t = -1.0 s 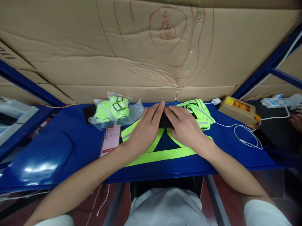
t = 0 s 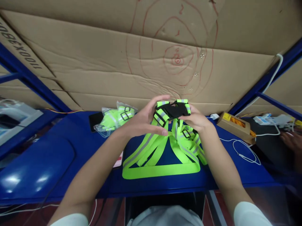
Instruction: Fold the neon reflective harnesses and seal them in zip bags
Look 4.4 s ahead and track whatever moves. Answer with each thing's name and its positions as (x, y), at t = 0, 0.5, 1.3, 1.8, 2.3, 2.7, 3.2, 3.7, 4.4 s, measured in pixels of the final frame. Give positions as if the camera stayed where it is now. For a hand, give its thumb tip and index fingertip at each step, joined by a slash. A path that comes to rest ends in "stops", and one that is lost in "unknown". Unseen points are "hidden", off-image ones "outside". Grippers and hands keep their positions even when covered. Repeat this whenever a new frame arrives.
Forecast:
neon reflective harness with black panel: (165, 137) (168, 134) (165, 139) (166, 135) (165, 136) (168, 133) (163, 133) (160, 133) (165, 125)
left hand: (170, 134)/(171, 97) (174, 125)/(174, 124) (174, 121)/(169, 109) (160, 108)/(171, 110) (169, 124)/(174, 116) (158, 112)/(171, 108) (160, 126)/(160, 98) (156, 130)/(159, 100) (157, 126)/(162, 108)
right hand: (175, 120)/(170, 107) (179, 113)/(174, 105) (171, 116)/(168, 105) (177, 115)/(162, 113) (167, 117)/(165, 109) (174, 114)/(164, 106) (170, 118)/(166, 103) (163, 124)/(165, 115) (169, 119)/(172, 110)

